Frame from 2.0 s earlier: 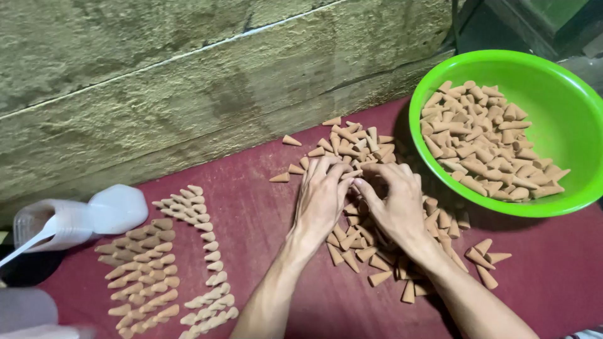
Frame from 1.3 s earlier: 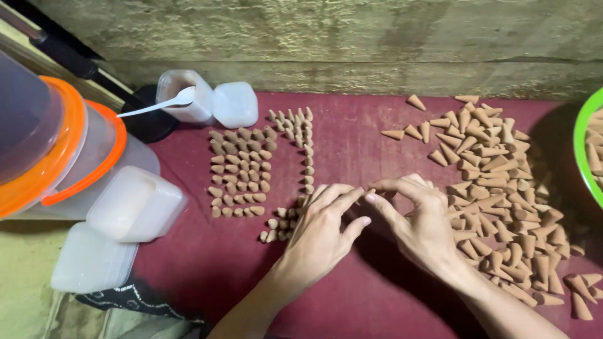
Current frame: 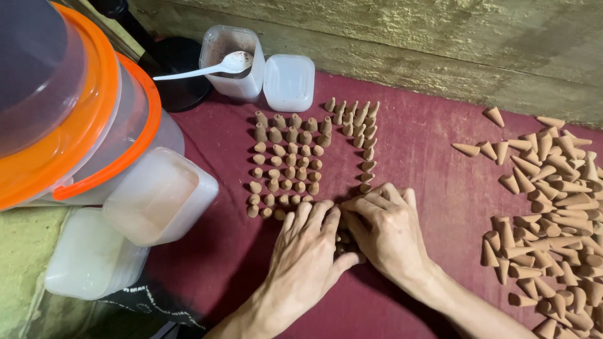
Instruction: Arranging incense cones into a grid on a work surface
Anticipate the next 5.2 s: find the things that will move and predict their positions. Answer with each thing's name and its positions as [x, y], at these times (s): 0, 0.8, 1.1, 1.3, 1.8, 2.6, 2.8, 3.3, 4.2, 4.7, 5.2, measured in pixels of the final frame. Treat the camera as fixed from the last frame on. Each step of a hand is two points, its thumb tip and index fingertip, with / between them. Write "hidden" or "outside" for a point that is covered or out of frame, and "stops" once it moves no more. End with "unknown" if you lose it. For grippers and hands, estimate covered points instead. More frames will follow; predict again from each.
tan incense cone: hidden hidden hidden hidden hidden [586, 162] [590, 179] [562, 219] [366, 183] [347, 193] [349, 195]
left hand: [357, 257]/[338, 207] [367, 268]/[343, 206] [424, 298]/[415, 230] [489, 323]/[481, 253] [589, 235]/[596, 217] [565, 170]/[566, 165] outside/[601, 182] [582, 232]/[581, 222] [350, 194]/[365, 181] [332, 205]/[346, 187] [333, 209]/[351, 188]
right hand: [345, 215]/[344, 206] [365, 208]/[368, 189] [454, 220]/[456, 208] [504, 238]/[504, 227] [599, 264]/outside [568, 189]/[575, 174] [577, 195]/[589, 189] [557, 234]/[560, 218] [360, 191]/[361, 176] [354, 200]/[352, 192] [358, 207]/[359, 202]

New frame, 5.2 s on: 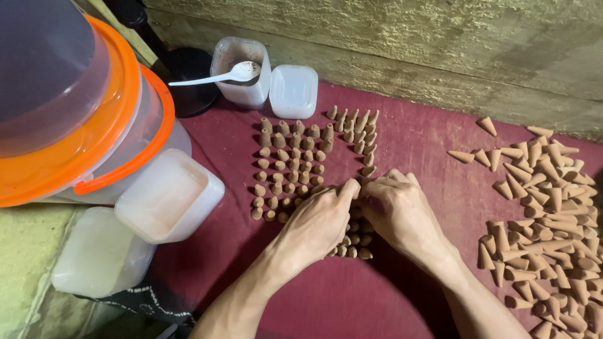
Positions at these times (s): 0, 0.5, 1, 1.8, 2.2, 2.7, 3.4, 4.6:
tan incense cone: hidden hidden hidden hidden hidden [557, 165] [558, 161] [377, 170]
left hand: [340, 212]/[358, 192] [340, 211]/[357, 193] [345, 199]/[362, 190] [563, 204]/[568, 195] [569, 179]/[571, 171] [558, 179]/[551, 171] [559, 167]/[557, 161] [375, 185]/[377, 169]
right hand: [363, 211]/[364, 205] [363, 212]/[364, 204] [387, 203]/[383, 194] [592, 172]/[600, 149] [563, 179]/[560, 159] [557, 183]/[549, 170] [572, 168]/[565, 159] [381, 176]/[387, 158]

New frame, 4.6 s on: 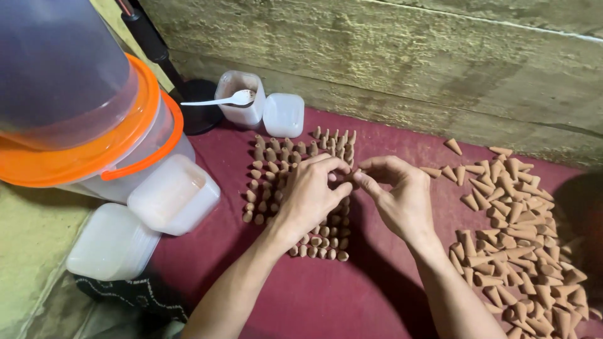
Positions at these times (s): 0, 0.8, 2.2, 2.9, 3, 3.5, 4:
tan incense cone: [352, 174] hidden hidden [353, 203] stops
left hand: [351, 186]/[352, 173] [324, 207]/[336, 181] [356, 195]/[361, 178] [548, 298]/[562, 285] [557, 310]/[577, 295] [538, 294]/[541, 281] [548, 286]/[560, 265]
right hand: [354, 177]/[359, 163] [341, 201]/[340, 194] [399, 203]/[397, 197] [565, 310]/[562, 299] [559, 310]/[556, 298] [543, 295]/[546, 285] [547, 298]/[556, 293]

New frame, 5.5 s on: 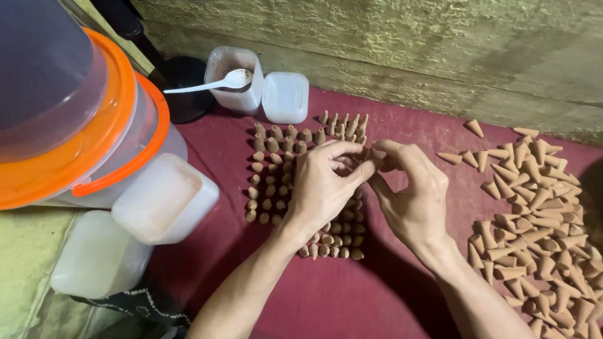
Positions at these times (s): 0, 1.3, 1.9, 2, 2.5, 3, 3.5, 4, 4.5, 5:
tan incense cone: [368, 155] hidden hidden hidden hidden hidden [355, 181] stops
left hand: [373, 165]/[366, 154] [337, 191]/[339, 189] [335, 193]/[338, 192] [334, 195]/[336, 195] [335, 192]/[339, 181] [373, 194]/[385, 183] [540, 252]/[553, 241] [571, 257]/[584, 248] [577, 261]/[583, 253] [553, 257]/[555, 236]
right hand: [363, 167]/[375, 145] [359, 185]/[355, 179] [356, 189]/[358, 183] [357, 191]/[359, 184] [364, 188]/[366, 182] [456, 188]/[449, 181] [596, 257]/outside [585, 260]/[590, 242] [583, 257]/[576, 245] [565, 245]/[564, 234]

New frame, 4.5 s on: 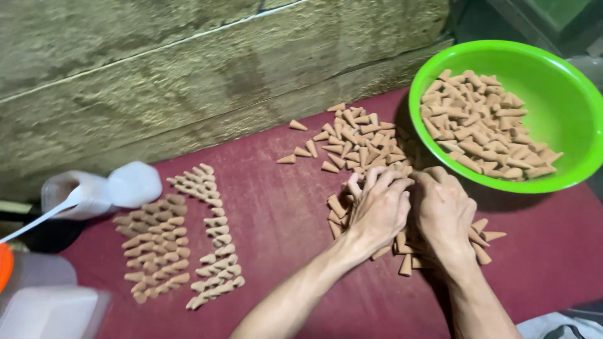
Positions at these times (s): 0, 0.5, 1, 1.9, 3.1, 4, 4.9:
tan incense cone: hidden [367, 191] [241, 186] [194, 210] hidden hidden [211, 217]
left hand: [407, 194]/[412, 184] [366, 207]/[368, 187] [231, 208]/[234, 186] [181, 226]/[191, 204] [192, 228]/[200, 207] [217, 223]/[222, 218] [341, 163]/[347, 157]
right hand: [417, 187]/[411, 178] [374, 191]/[371, 182] [247, 183]/[239, 170] [210, 214]/[201, 209] [212, 222]/[207, 217] [276, 173]/[269, 165] [364, 152]/[371, 154]

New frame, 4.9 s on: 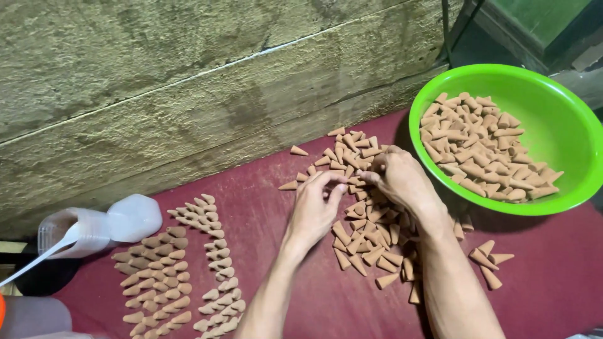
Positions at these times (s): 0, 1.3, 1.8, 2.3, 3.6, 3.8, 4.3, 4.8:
tan incense cone: hidden [356, 174] [321, 196] [238, 240] [203, 225] hidden hidden hidden
left hand: [341, 187]/[347, 181] [356, 181]/[351, 176] [321, 203]/[323, 186] [228, 259]/[229, 240] [207, 244]/[210, 227] [206, 244]/[209, 229] [206, 244]/[210, 229] [202, 246]/[206, 232]
right hand: [363, 174]/[370, 176] [368, 175]/[366, 164] [326, 194]/[318, 189] [246, 245]/[252, 223] [212, 236]/[206, 232] [214, 235]/[211, 233] [217, 239]/[210, 237] [209, 236]/[205, 231]

